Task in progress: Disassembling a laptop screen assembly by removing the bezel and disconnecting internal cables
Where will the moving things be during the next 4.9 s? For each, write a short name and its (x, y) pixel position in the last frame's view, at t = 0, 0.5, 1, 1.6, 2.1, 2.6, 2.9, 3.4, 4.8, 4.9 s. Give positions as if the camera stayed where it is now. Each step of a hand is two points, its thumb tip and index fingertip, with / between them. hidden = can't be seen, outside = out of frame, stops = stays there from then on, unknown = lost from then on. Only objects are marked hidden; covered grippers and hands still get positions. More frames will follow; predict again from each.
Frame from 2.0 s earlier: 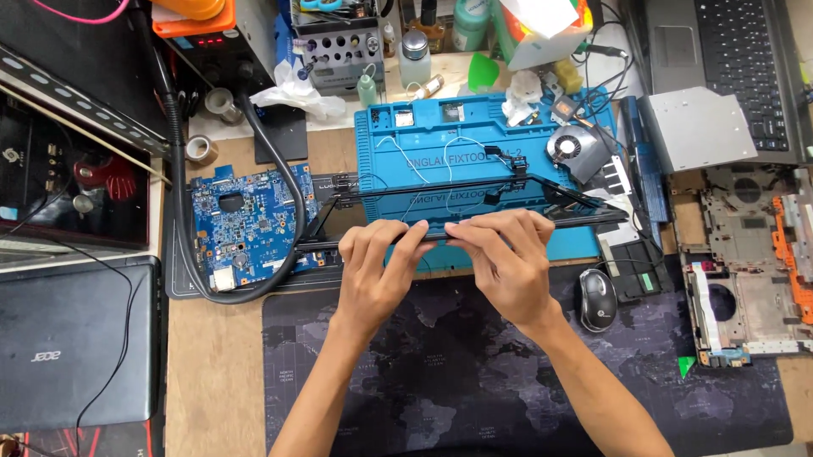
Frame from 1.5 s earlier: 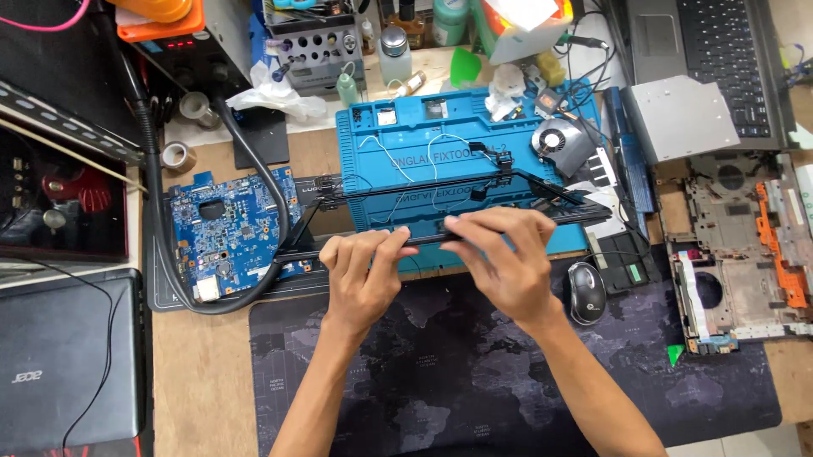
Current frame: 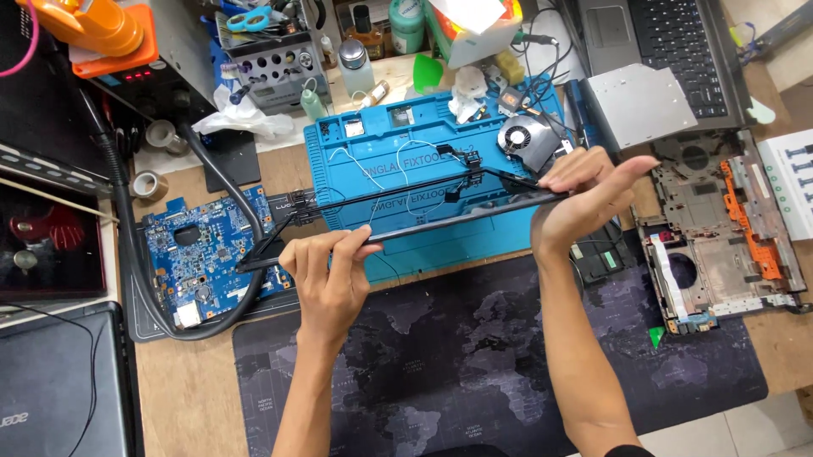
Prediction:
black laptop screen assembly: (404, 213) (394, 214) (397, 211) (396, 210) (403, 209) (411, 236) (415, 244) (412, 243) (407, 216) (408, 214)
left hand: (376, 239)/(368, 230) (371, 243)/(370, 229) (276, 251)/(273, 250) (271, 245)/(266, 234) (263, 244)/(271, 238) (288, 273)/(287, 269) (310, 302)/(296, 289) (288, 253)/(297, 246) (267, 238)/(273, 223) (268, 260)/(238, 236)
right hand: (641, 168)/(561, 195) (640, 156)/(572, 186) (632, 148)/(569, 188) (632, 144)/(571, 185) (580, 134)/(556, 160) (527, 177)/(504, 195) (529, 209)/(523, 207) (526, 214)/(526, 199) (549, 182)/(541, 188) (552, 180)/(542, 186)

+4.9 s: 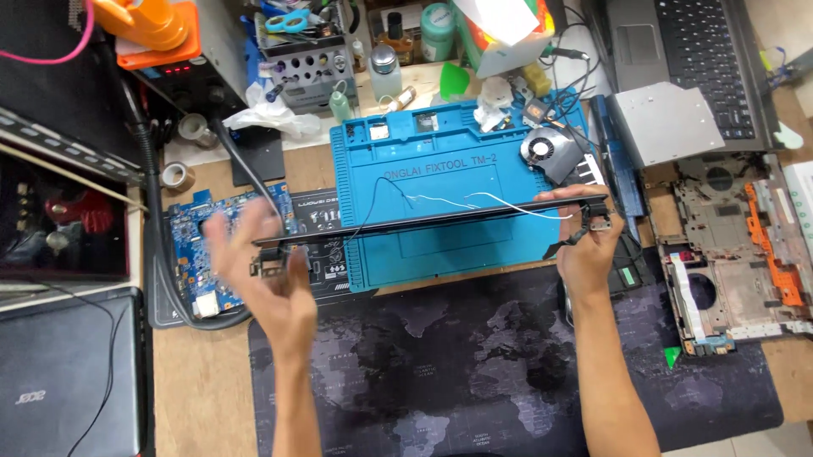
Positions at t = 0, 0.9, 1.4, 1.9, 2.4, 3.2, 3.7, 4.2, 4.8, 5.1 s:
black laptop screen assembly: (429, 221) (431, 235) (439, 228) (448, 228) (445, 230) (449, 224) (442, 216) (437, 212) (438, 184) (442, 185)
left hand: (296, 259)/(270, 233) (520, 224)/(512, 216) (456, 232)/(447, 227) (403, 260)/(333, 184) (376, 235)/(380, 247) (350, 241)/(319, 224) (283, 245)/(285, 228) (309, 226)/(302, 215) (299, 224)/(306, 223) (302, 233)/(314, 241)
right hand: (577, 195)/(566, 201) (575, 209)/(563, 211) (579, 204)/(564, 210) (572, 205)/(565, 206) (570, 204)/(565, 205) (564, 201)/(566, 203) (571, 192)/(572, 194) (571, 181)/(566, 191) (553, 190)/(538, 188) (554, 198)/(550, 173)

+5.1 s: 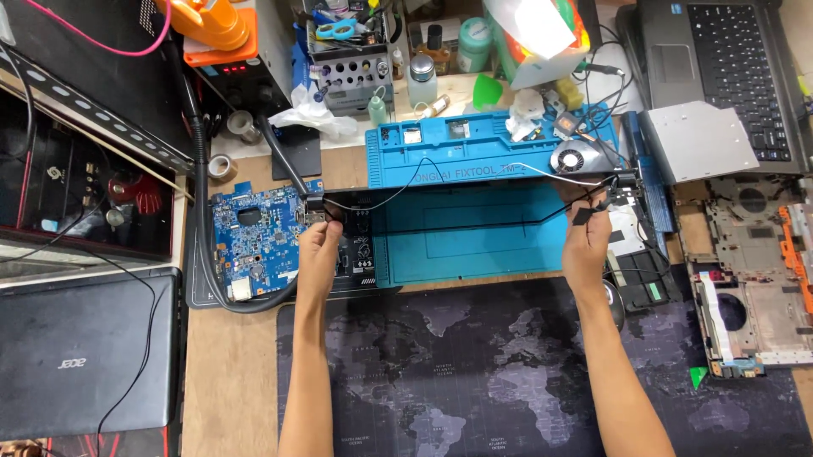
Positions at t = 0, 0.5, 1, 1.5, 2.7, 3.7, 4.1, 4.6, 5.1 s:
black laptop screen assembly: (470, 190) (472, 200) (471, 244) (468, 226) (458, 271) stops
long screwdriver with dark blue handle: hidden hidden hidden hidden hidden hidden hidden (382, 103) (492, 248)
left hand: (333, 228)/(344, 237) (348, 219)/(340, 205) (348, 247)/(353, 243) (351, 252)/(336, 236) (385, 268)/(369, 243) (371, 212)/(376, 199) (368, 211)/(374, 203) (370, 212)/(375, 201) (373, 211)/(380, 199)
right hand: (581, 210)/(578, 185) (572, 210)/(579, 184) (585, 233)/(566, 232) (599, 218)/(599, 205) (520, 268)/(538, 237) (383, 206)/(370, 189) (324, 147)/(297, 105) (369, 140)/(358, 95) (497, 209)/(515, 184)

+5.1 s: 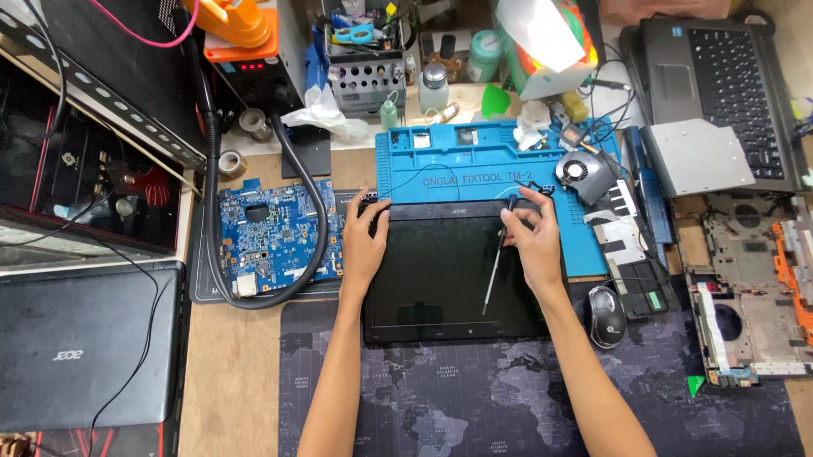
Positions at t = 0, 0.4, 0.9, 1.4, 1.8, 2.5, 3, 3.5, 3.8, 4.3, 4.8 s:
long screwdriver with dark blue handle: (499, 251) (500, 256) (497, 259) (499, 257) (499, 257) (498, 258) (502, 246) (475, 224) (474, 228) (481, 223) (480, 222)
left hand: (383, 210)/(390, 200) (386, 208)/(393, 197) (408, 167)/(407, 161) (408, 159)/(409, 155) (407, 159)/(404, 161) (399, 148)/(399, 151) (409, 222)/(408, 238) (417, 235)/(416, 235) (419, 236)/(417, 236) stops
right hand: (505, 213)/(523, 190) (512, 220)/(520, 200) (514, 220)/(522, 201) (514, 220)/(522, 201) (514, 221)/(521, 201) (514, 221)/(522, 201) (524, 220)/(538, 199) (512, 212)/(537, 207) (508, 215)/(534, 210) (520, 217)/(543, 214) (518, 215)/(541, 210)

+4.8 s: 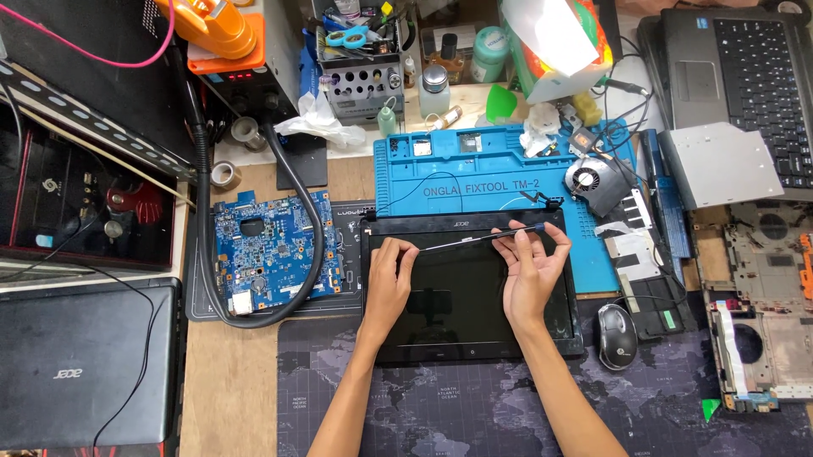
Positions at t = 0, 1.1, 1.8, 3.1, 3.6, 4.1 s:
long screwdriver with dark blue handle: (481, 237) (482, 238) (483, 236) (603, 240) (612, 210) (600, 205)
left hand: (415, 250)/(415, 260) (417, 251)/(418, 261) (416, 250)/(417, 261) (409, 255)/(419, 234) (428, 260)/(428, 248) (430, 260)/(430, 249)
right hand: (522, 232)/(547, 225) (517, 233)/(548, 226) (518, 232)/(548, 225) (596, 221)/(642, 228) (633, 201)/(663, 184) (598, 195)/(643, 184)

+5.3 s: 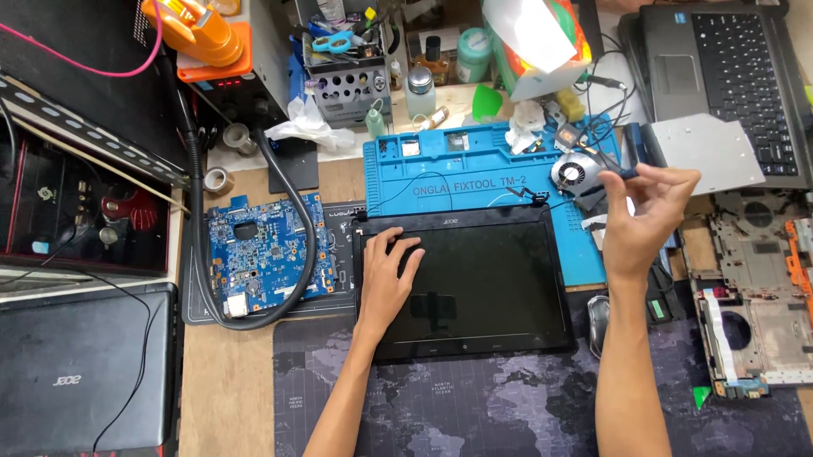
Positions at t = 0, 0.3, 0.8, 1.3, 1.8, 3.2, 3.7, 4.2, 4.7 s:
long screwdriver with dark blue handle: (602, 160) (602, 162) (597, 187) (586, 189) (565, 193) (471, 244) stops
left hand: (419, 254)/(418, 242) (420, 256)/(418, 242) (417, 238)/(419, 228) (386, 169)/(395, 165) (389, 165)/(392, 167) (407, 260)/(413, 255) stops
right hand: (606, 169)/(644, 174) (605, 174)/(646, 175) (598, 173)/(637, 177) (600, 172)/(624, 175) (573, 178)/(593, 173) (503, 239)/(511, 231) stops

